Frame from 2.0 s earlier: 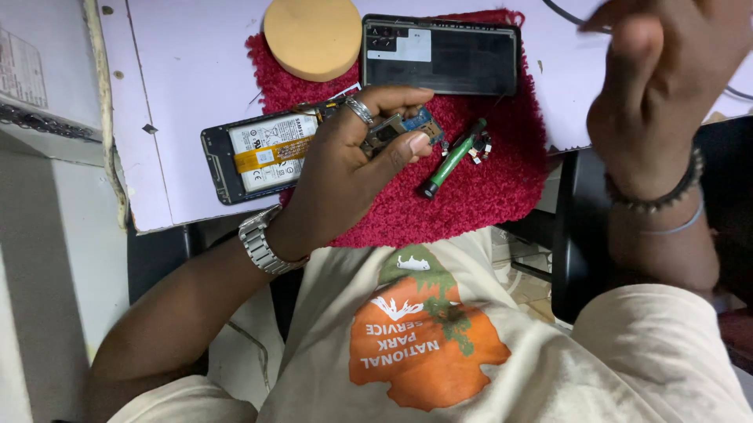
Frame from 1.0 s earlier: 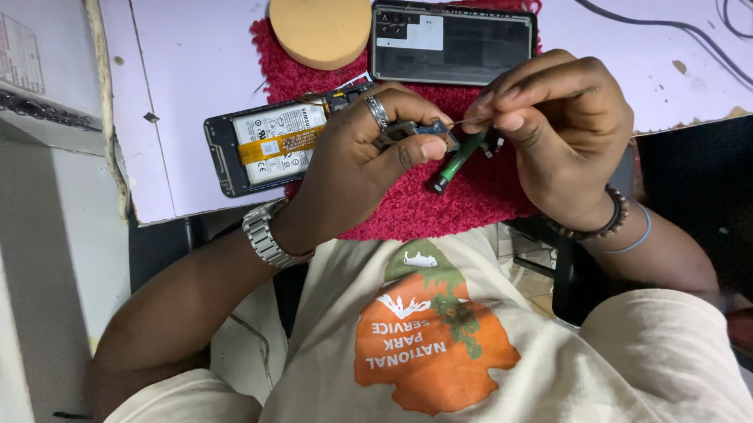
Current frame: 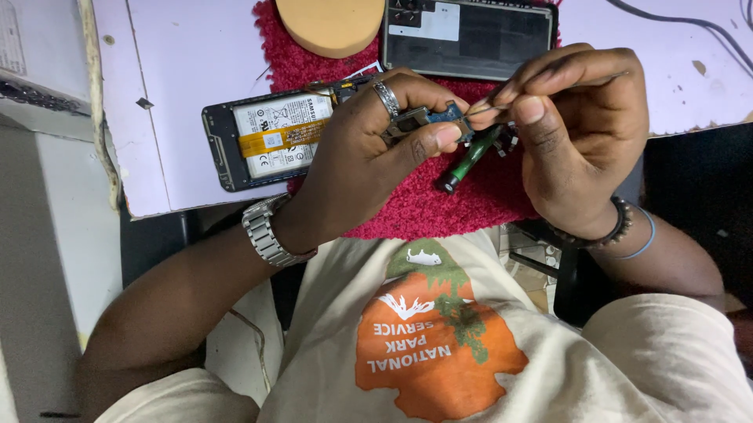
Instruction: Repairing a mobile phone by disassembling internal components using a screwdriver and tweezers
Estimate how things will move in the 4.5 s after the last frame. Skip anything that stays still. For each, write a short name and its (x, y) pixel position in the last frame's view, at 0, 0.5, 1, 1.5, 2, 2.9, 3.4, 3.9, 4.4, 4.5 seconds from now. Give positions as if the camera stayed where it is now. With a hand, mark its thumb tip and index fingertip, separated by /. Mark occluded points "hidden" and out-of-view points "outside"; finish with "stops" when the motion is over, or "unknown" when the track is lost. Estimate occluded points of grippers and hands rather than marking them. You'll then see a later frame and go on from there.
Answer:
blue phone circuit board: (428, 122) (429, 123) (432, 122) (433, 124) (434, 123) (433, 123) (436, 119) (437, 110) stops
left hand: (452, 129)/(454, 113) (452, 129)/(454, 113) (454, 130)/(454, 111) (448, 139)/(455, 106) (445, 138)/(458, 106) (438, 137)/(453, 106) (440, 135)/(453, 99) (452, 130)/(458, 80) (448, 135)/(454, 70) (448, 133)/(445, 70)
right hand: (532, 99)/(550, 85) (531, 98)/(548, 88) (527, 100)/(548, 88) (533, 97)/(557, 87) (529, 97)/(550, 85) (525, 101)/(542, 91) (527, 97)/(548, 84) (539, 97)/(559, 88) (529, 101)/(546, 100) (528, 99)/(543, 99)

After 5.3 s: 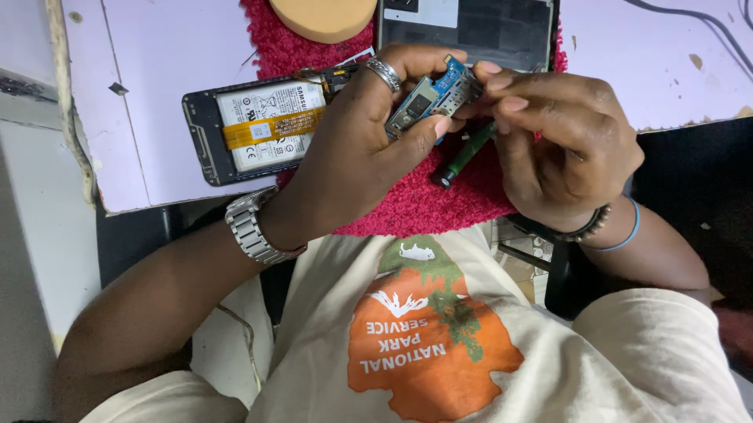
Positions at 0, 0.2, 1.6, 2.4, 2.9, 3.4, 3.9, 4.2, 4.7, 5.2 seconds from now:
blue phone circuit board: (435, 98) (436, 99) (435, 102) (437, 104) (441, 104) (442, 107) (442, 107) (455, 109) (450, 122) (444, 138)
thin metal tweezers: (489, 101) (490, 101) (492, 107) hidden hidden hidden hidden (555, 96) (532, 129) (511, 162)
left hand: (441, 120)/(453, 61) (441, 122)/(454, 63) (442, 121)/(455, 68) (438, 120)/(465, 66) (434, 122)/(469, 67) (438, 123)/(479, 77) (436, 121)/(475, 73) (442, 115)/(483, 70) (504, 157)/(545, 73) (439, 157)/(455, 80)
right hand: (508, 111)/(518, 110) (508, 106)/(515, 106) (510, 121)/(516, 115) (513, 125)/(519, 123) (512, 123)/(517, 125) (515, 133)/(522, 126) (524, 126)/(530, 119) (552, 99)/(579, 76) (620, 179)/(623, 168) (532, 210)/(542, 206)

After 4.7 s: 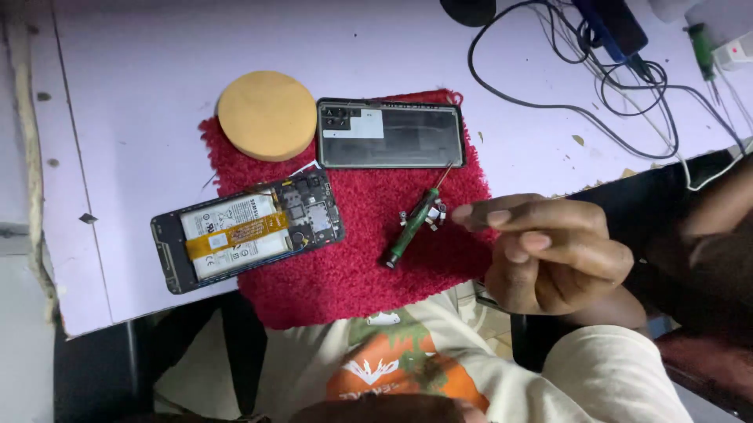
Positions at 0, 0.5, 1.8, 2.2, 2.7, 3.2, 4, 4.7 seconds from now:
blue phone circuit board: (388, 211) (382, 227) (403, 231) (387, 233) (388, 234) (385, 234) (368, 219) (372, 222)
thin metal tweezers: (451, 214) (438, 242) hidden hidden hidden hidden (438, 189) (430, 194)
left hand: (433, 237)/(441, 184) (383, 239)/(381, 186) (383, 251)/(400, 214) (387, 247)/(390, 209) (386, 249)/(391, 210) (387, 244)/(390, 209) (377, 222)/(378, 198) (379, 225)/(382, 203)
right hand: (523, 249)/(524, 240) (462, 279)/(465, 277) (454, 278)/(466, 276) (455, 276)/(466, 274) (454, 270)/(466, 272) (461, 266)/(454, 244) (442, 186)/(469, 172) (428, 192)/(458, 182)

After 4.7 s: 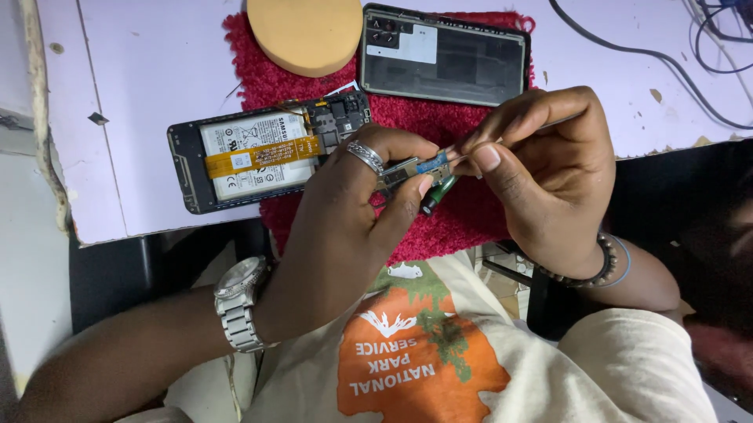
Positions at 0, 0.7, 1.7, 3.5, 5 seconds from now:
blue phone circuit board: (414, 174) (414, 174) (411, 170) (455, 212) (424, 139)
thin metal tweezers: (482, 148) (482, 149) (481, 152) hidden (454, 164)
left hand: (422, 178)/(427, 152) (423, 179)/(431, 156) (420, 175)/(423, 148) (462, 265)/(484, 209) (422, 174)/(434, 100)
right hand: (481, 145)/(519, 136) (478, 148)/(519, 137) (486, 153)/(526, 148) (609, 219)/(636, 237) (467, 164)/(483, 191)

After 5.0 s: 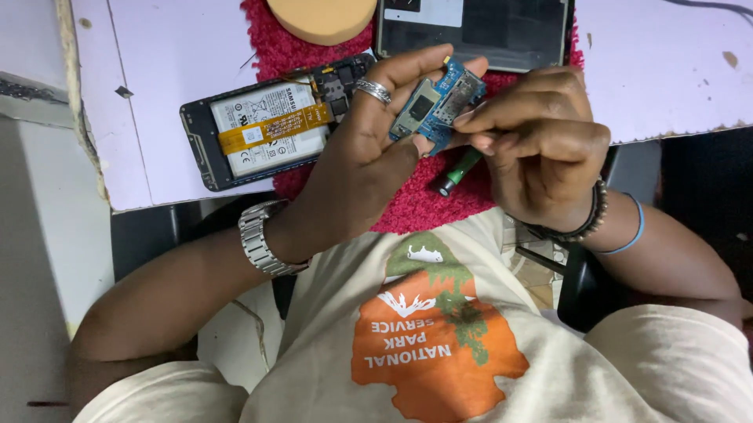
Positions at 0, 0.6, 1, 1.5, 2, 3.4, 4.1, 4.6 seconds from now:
left hand: (434, 145)/(448, 60) (422, 141)/(436, 62) (425, 145)/(444, 69) (428, 147)/(444, 72) (429, 144)/(444, 73) stops
right hand: (485, 134)/(502, 166) (456, 137)/(468, 159) (459, 131)/(470, 159) (459, 121)/(493, 119) (456, 119)/(488, 121) (460, 122)/(495, 127) (455, 122)/(477, 152) (454, 124)/(490, 130)

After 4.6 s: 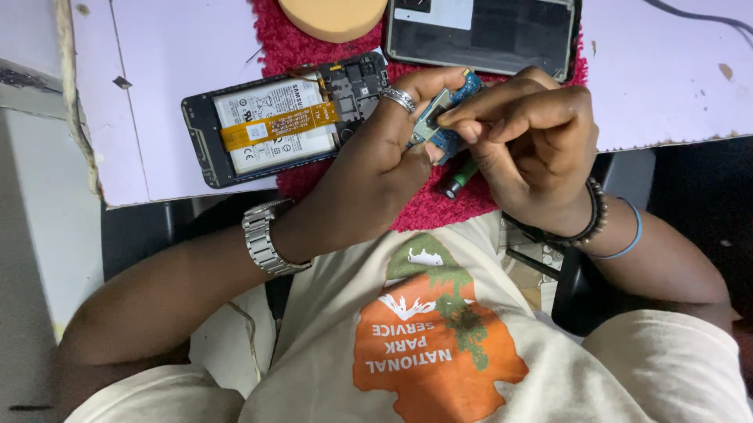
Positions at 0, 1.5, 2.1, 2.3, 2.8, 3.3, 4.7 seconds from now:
blue phone circuit board: (445, 116) (439, 100) (435, 89) (434, 89) (430, 84) (435, 81) (438, 89)
left hand: (443, 145)/(461, 76) (428, 150)/(447, 63) (426, 139)/(438, 55) (426, 142)/(436, 53) (425, 137)/(436, 49) (428, 131)/(439, 48) (425, 138)/(446, 53)
right hand: (466, 125)/(503, 132) (484, 128)/(474, 102) (451, 147)/(433, 123) (460, 149)/(435, 122) (455, 148)/(430, 117) (463, 143)/(433, 117) (457, 144)/(436, 123)

